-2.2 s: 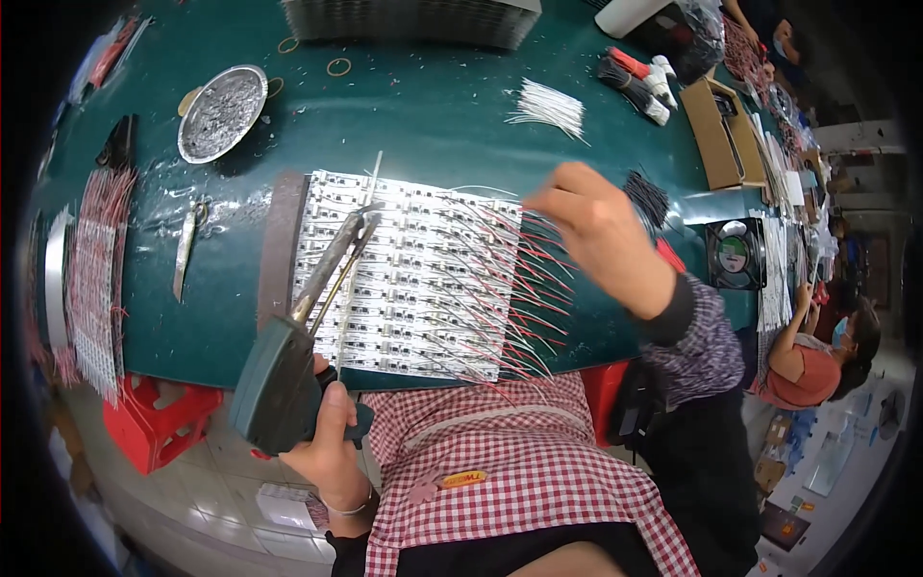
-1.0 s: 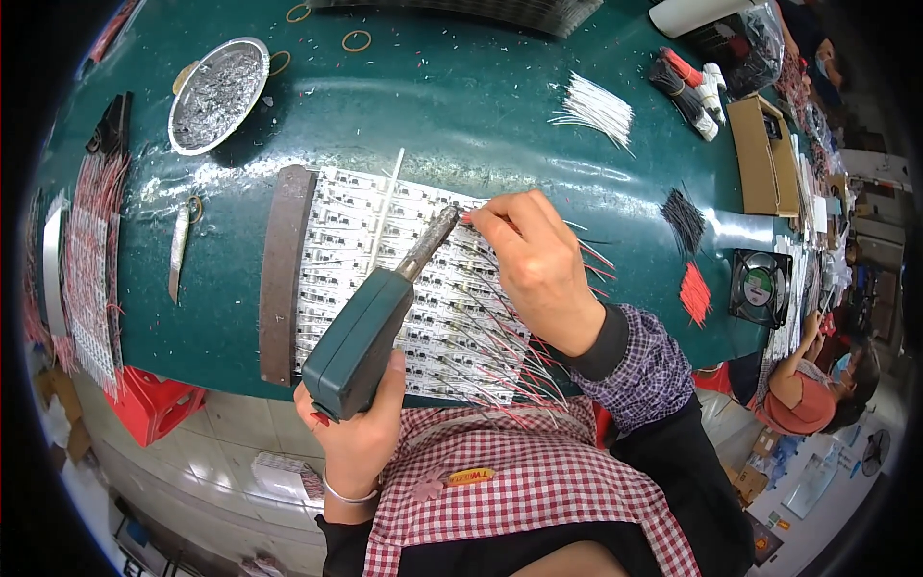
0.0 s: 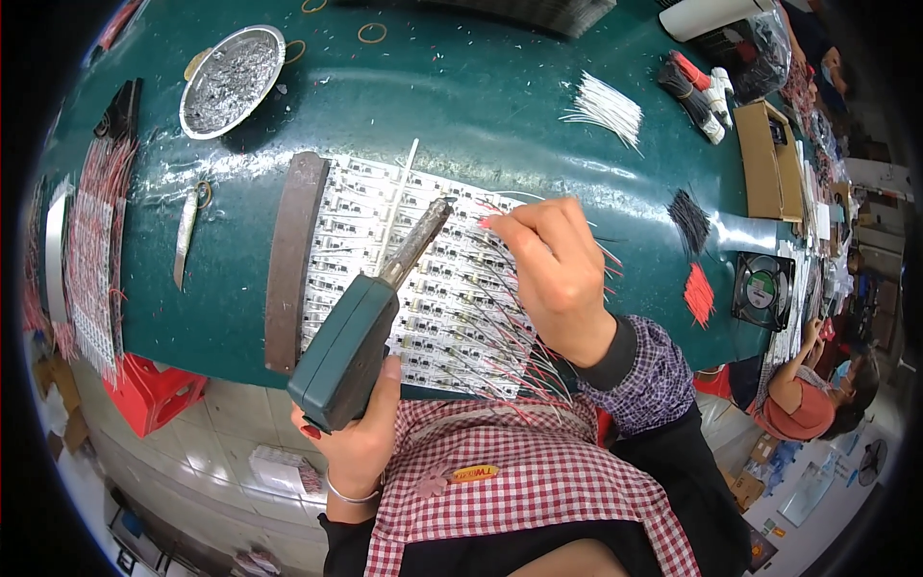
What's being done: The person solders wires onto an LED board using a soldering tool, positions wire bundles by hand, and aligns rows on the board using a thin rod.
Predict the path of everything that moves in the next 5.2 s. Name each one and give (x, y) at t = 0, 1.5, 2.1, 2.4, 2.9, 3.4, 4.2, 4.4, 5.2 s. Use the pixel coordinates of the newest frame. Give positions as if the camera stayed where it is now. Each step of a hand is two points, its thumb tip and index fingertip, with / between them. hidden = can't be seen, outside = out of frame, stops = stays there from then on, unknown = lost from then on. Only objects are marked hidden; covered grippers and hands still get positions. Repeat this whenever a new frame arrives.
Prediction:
green soldering gun: (361, 320) (352, 339) (369, 345) (375, 343) (374, 345) (368, 347) (360, 353) (358, 358) (373, 361)
small bunch of short red wires: (486, 222) (478, 243) (471, 245) (469, 244) (469, 246) (468, 246) (469, 246) (473, 250) (465, 261)
left hand: (381, 364)/(353, 335) (375, 380)/(351, 355) (391, 382)/(375, 371) (402, 392)/(386, 380) (398, 388)/(381, 373) (390, 384)/(374, 376) (385, 389)/(367, 377) (383, 393)/(365, 381) (386, 396)/(373, 386)
right hand: (516, 246)/(503, 220) (506, 263)/(495, 239) (500, 258)/(482, 244) (500, 265)/(483, 244) (499, 261)/(485, 243) (496, 262)/(484, 244) (496, 262)/(485, 242) (500, 267)/(488, 247) (500, 280)/(479, 261)

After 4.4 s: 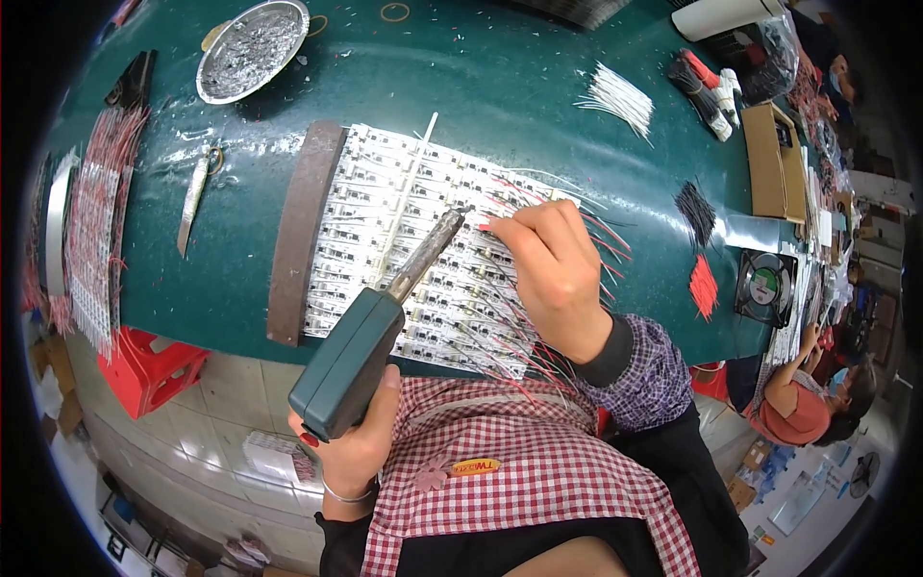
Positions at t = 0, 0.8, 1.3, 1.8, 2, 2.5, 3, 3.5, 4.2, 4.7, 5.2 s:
green soldering gun: (363, 332) (378, 335) (365, 343) (368, 352) (375, 352) (365, 358) (365, 364) (374, 367) (358, 373) (362, 380) (372, 379)
small bunch of short red wires: (486, 226) (477, 238) (479, 238) (476, 256) (475, 254) (476, 254) (475, 270) (472, 269) (473, 269) (467, 286) (468, 285)
left hand: (388, 368)/(369, 356) (391, 372)/(377, 362) (387, 380)/(369, 367) (386, 388)/(370, 375) (387, 387)/(373, 376) (386, 393)/(370, 382) (382, 401)/(367, 390) (385, 403)/(373, 388) (379, 407)/(361, 394) (382, 419)/(355, 399) (383, 415)/(370, 406)
right hand: (512, 245)/(501, 223) (510, 258)/(491, 238) (512, 259)/(493, 238) (505, 274)/(488, 255) (506, 273)/(486, 256) (506, 274)/(487, 255) (496, 281)/(482, 273) (502, 286)/(485, 272) (502, 284)/(485, 271) (497, 302)/(480, 289) (497, 304)/(477, 287)

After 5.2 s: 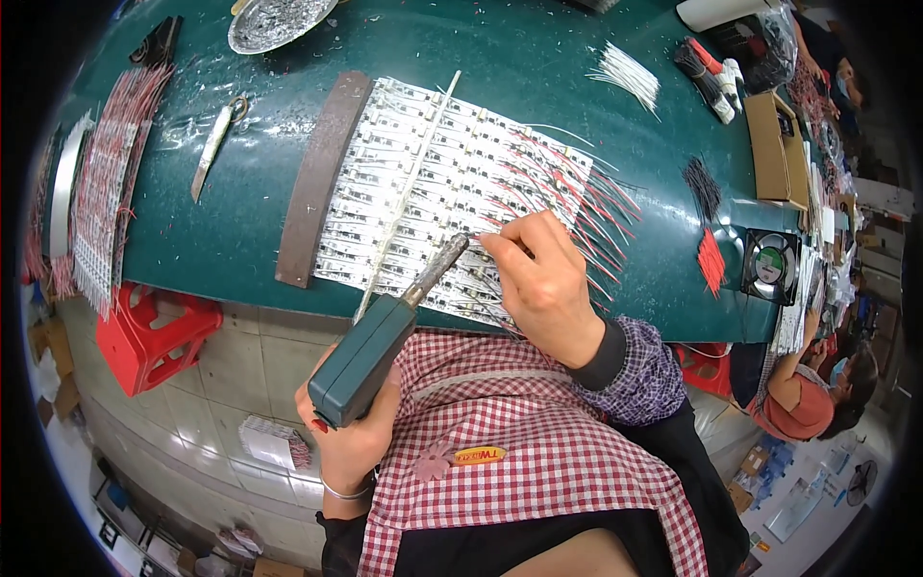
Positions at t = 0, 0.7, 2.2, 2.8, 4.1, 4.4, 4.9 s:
green soldering gun: (379, 333) (360, 349) (362, 349) (375, 351) (332, 334) (337, 338) (334, 346)
left hand: (388, 373)/(376, 362) (384, 385)/(366, 373) (388, 387)/(368, 377) (391, 390)/(374, 373) (357, 365)/(338, 340) (365, 369)/(342, 344) (363, 380)/(335, 354)
right hand: (510, 260)/(492, 239) (508, 268)/(493, 252) (505, 269)/(494, 253) (499, 272)/(488, 258) (705, 244)/(709, 237) (715, 247)/(717, 243) (700, 256)/(699, 248)

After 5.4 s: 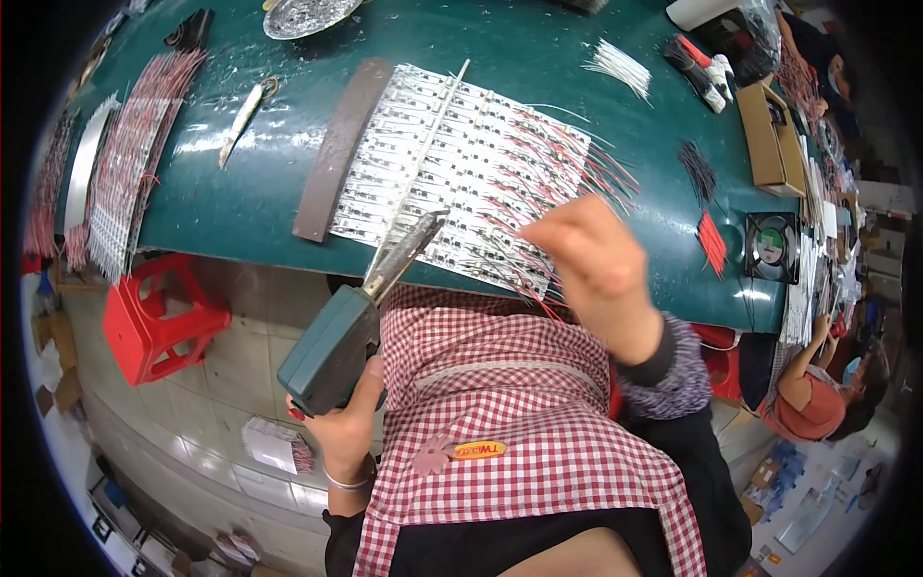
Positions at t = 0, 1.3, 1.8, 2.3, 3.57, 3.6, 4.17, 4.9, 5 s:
green soldering gun: (346, 325) (375, 328) (372, 339) (383, 339) (369, 350) (369, 350) (371, 352) (380, 352) (380, 353)
small bunch of short red wires: (519, 234) (481, 240) (478, 252) (479, 250) (478, 261) stops
left hand: (367, 363)/(346, 338) (394, 368)/(381, 357) (393, 376)/(371, 355) (397, 378)/(385, 363) (391, 384)/(374, 369) (390, 384)/(375, 373) (390, 388)/(368, 369) (397, 389)/(384, 377) (396, 388)/(384, 377)
right hand: (556, 245)/(536, 232) (512, 258)/(493, 239) (507, 266)/(489, 249) (506, 266)/(490, 251) (505, 274)/(489, 258) (504, 275)/(488, 258) (501, 286)/(484, 266) (506, 278)/(488, 264) (507, 279)/(489, 267)

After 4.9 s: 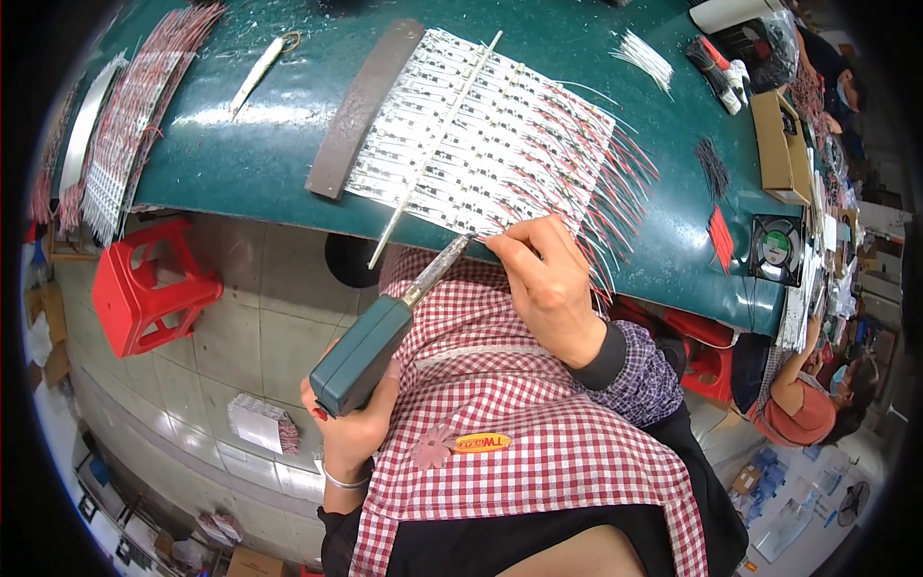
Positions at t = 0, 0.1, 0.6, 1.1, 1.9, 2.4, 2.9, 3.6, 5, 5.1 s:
green soldering gun: (376, 329) (376, 329) (282, 307) (214, 131) (241, 97) stops
thin white rod: (436, 144) (436, 144) (436, 144) (436, 144) (432, 126) (364, 217) (373, 269) (373, 253) (392, 225) (390, 226)
left hand: (391, 369)/(379, 356) (391, 369)/(379, 356) (317, 347)/(281, 300) (206, 154)/(224, 163) (364, 222)/(334, 209) (323, 369)/(321, 362) (339, 417)/(335, 409) (346, 416)/(352, 410) (354, 363)/(380, 359) (351, 361)/(374, 357)
right hand: (516, 257)/(499, 240) (517, 258)/(499, 243) (510, 255)/(494, 238) (703, 230)/(704, 224) (711, 217)/(715, 205) (533, 157)/(528, 102) unknown

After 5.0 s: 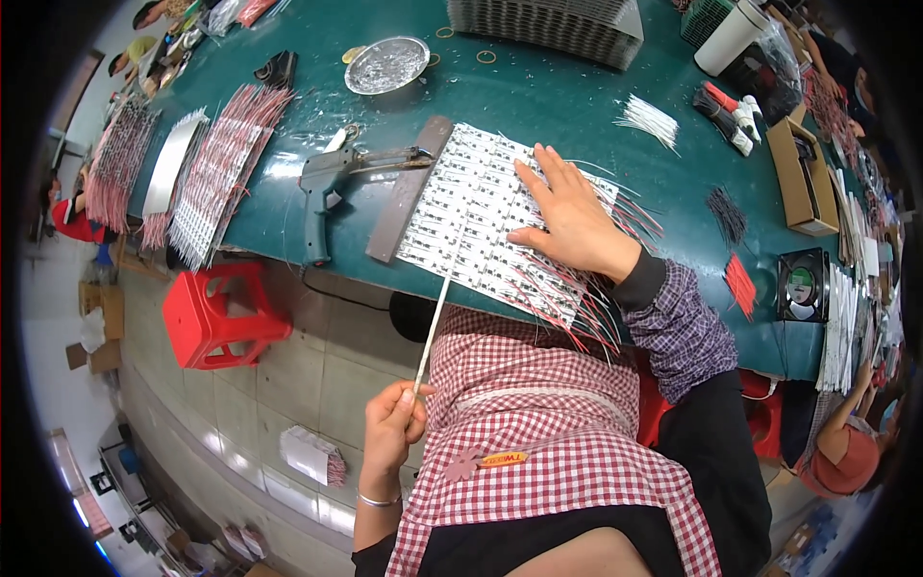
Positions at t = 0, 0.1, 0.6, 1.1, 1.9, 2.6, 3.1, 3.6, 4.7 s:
thin white rod: (447, 281) (446, 283) (456, 256) (465, 229) (467, 235) (496, 236) (478, 221) (481, 224) (513, 237)
left hand: (410, 388)/(431, 389) (407, 387)/(427, 387) (412, 364)/(431, 362) (430, 315)/(434, 305) (437, 310)/(440, 301) (458, 308)/(462, 295) (446, 293)/(449, 272) (448, 299)/(452, 273) (461, 337)/(484, 283)
right hand: (515, 234)/(524, 163) (516, 234)/(523, 164) (514, 237)/(523, 166) (511, 240)/(521, 166) (511, 152)/(518, 148) (530, 146)/(532, 144) (585, 175)/(579, 170) (514, 137)/(509, 140) (530, 175)/(539, 165)

